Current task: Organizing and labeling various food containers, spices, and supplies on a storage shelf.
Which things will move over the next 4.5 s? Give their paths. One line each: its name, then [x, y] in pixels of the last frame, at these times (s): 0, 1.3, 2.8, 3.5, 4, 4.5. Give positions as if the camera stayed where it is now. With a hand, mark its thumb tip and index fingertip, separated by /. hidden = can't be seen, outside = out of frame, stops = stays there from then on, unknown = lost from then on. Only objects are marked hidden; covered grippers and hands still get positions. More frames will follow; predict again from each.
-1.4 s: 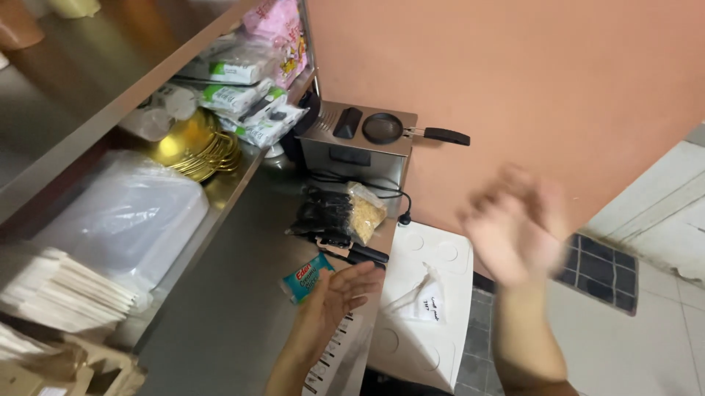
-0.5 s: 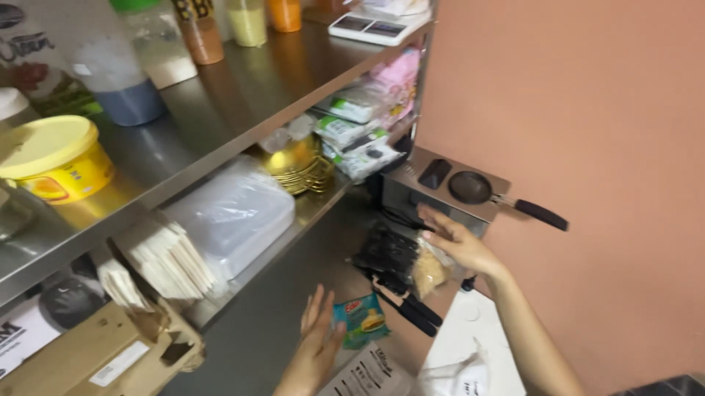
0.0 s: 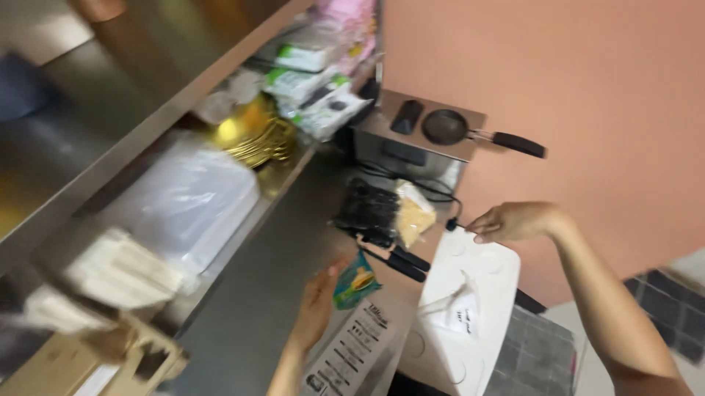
clear cup of orange powder: outside outside hidden [340, 170] [337, 189] hidden
left hand: [334, 271]/[343, 255] [300, 155]/[193, 131] [287, 117]/[209, 77] [338, 196]/[340, 175] [340, 208]/[329, 180] [377, 76]/outside
right hand: [479, 237]/[467, 228] outside unknown

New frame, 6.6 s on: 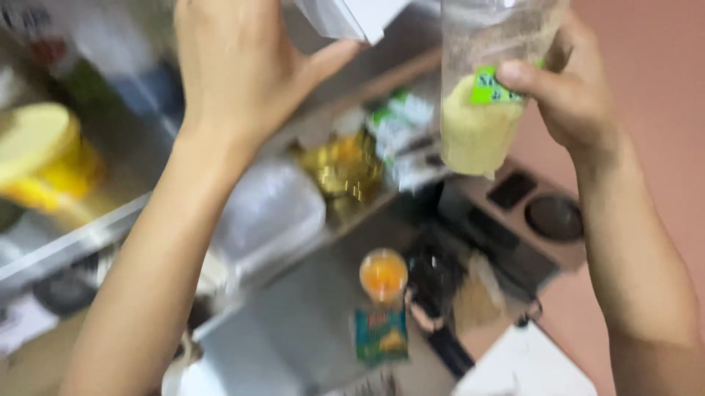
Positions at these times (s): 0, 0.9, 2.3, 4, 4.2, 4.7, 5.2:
sour cream and onion powder cup: [490, 82] [332, 302] [315, 308] stops
BBQ powder cup: hidden hidden outside [173, 256] [198, 361] [226, 393] outside
jar with bright green lid: hidden hidden outside [164, 395] outside outside outside
right hand: [491, 79]/[496, 24] [328, 313]/[353, 279] outside [235, 314]/[253, 185] [218, 383]/[214, 307] outside/[247, 362] outside/[241, 394]

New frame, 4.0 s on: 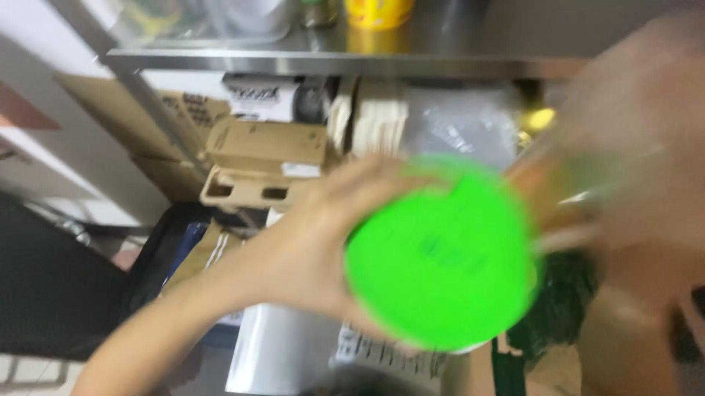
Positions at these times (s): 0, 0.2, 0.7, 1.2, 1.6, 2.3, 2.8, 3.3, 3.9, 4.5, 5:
BBQ powder cup: [600, 154] [396, 243] [353, 277] [346, 292] [346, 279] stops
jar with bright green lid: [443, 255] [341, 295] [304, 298] [303, 309] [301, 295] stops
clear tray holding yellow-lidded tub and paper liners: [209, 20] [209, 20] [209, 20] [209, 20] [209, 20] [197, 2] [193, 234] [264, 360] [291, 363] [272, 365] [270, 358]
left hand: [412, 337]/[439, 187] [328, 350]/[339, 262] [310, 324]/[286, 278] [290, 339]/[286, 274] [211, 161]/[188, 132] [235, 71]/outside [204, 323]/[171, 307] outside [257, 390]/[256, 371] [229, 343]/[210, 326] [261, 153]/[182, 57]
right hand: [552, 239]/[679, 135] [385, 271]/[419, 214] [340, 301]/[374, 270] [342, 320]/[358, 288] [356, 318]/[361, 292] [398, 293]/[407, 280] [320, 320]/[308, 258] [299, 389]/[291, 357] [323, 383]/[319, 367] [322, 355]/[314, 343] [390, 125]/[399, 95]

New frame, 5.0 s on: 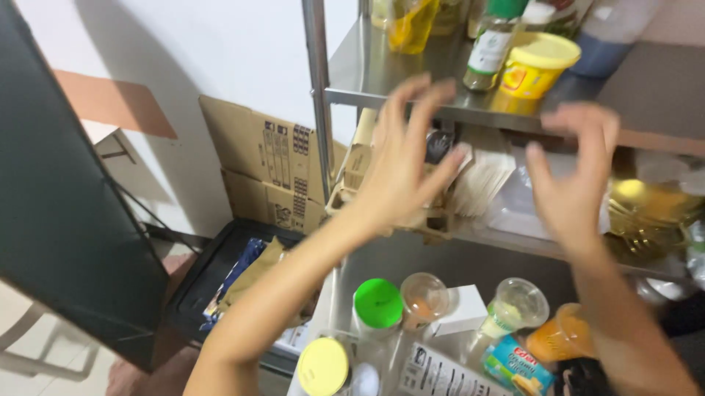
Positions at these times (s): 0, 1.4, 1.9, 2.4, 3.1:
spice bottle with green cap: [492, 44] [399, 288] [331, 274] [322, 258] [335, 267]
small yellow margarine tub: [536, 65] hidden [365, 275] [367, 240] [375, 260]
left hand: [462, 153]/[445, 86] [388, 326]/[417, 277] [343, 289]/[335, 265] [338, 268]/[324, 256] [345, 283]/[339, 265]

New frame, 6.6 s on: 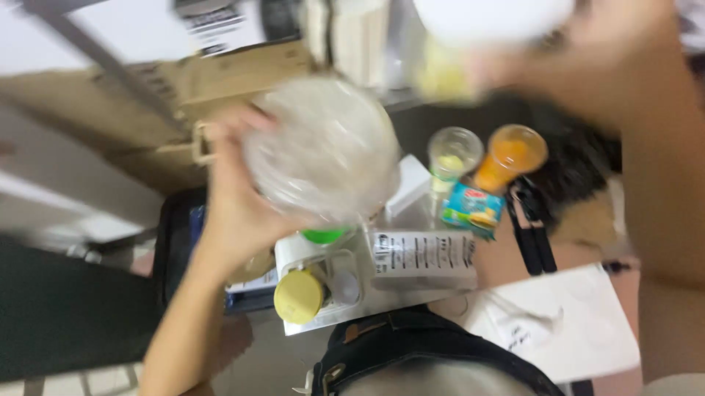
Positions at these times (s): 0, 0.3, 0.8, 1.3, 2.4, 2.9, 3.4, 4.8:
plastic-wrapped clear container: [322, 152] [484, 206] [515, 250] [511, 239] [474, 245] [474, 245] [474, 245] hidden
white-lidded container with scoop handle: [485, 27] [569, 231] [529, 283] [538, 252] hidden [464, 256] [464, 256] hidden
left hand: [336, 213]/[264, 127] [469, 241]/[458, 182] [498, 267]/[502, 229] [489, 251]/[499, 226] [269, 141]/[258, 42] [188, 99]/[158, 19] [236, 134]/[231, 103] outside
right hand: [482, 82]/outside [542, 257]/[586, 221] [503, 281]/[545, 284] [525, 262]/[549, 249] outside unknown

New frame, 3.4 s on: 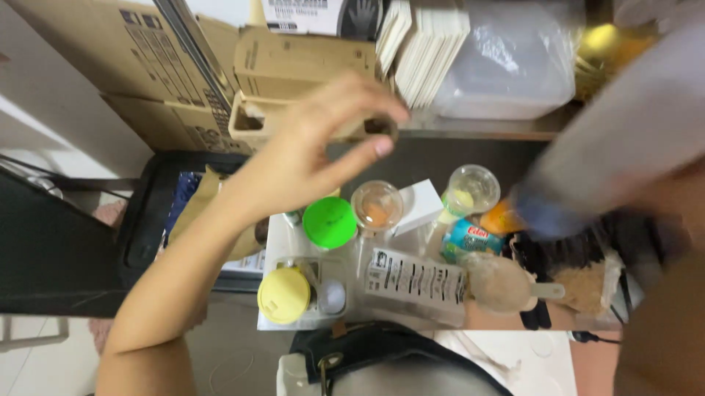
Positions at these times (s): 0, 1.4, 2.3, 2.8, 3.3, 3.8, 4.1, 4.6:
left hand: [388, 143]/[399, 117] outside outside outside outside outside outside outside

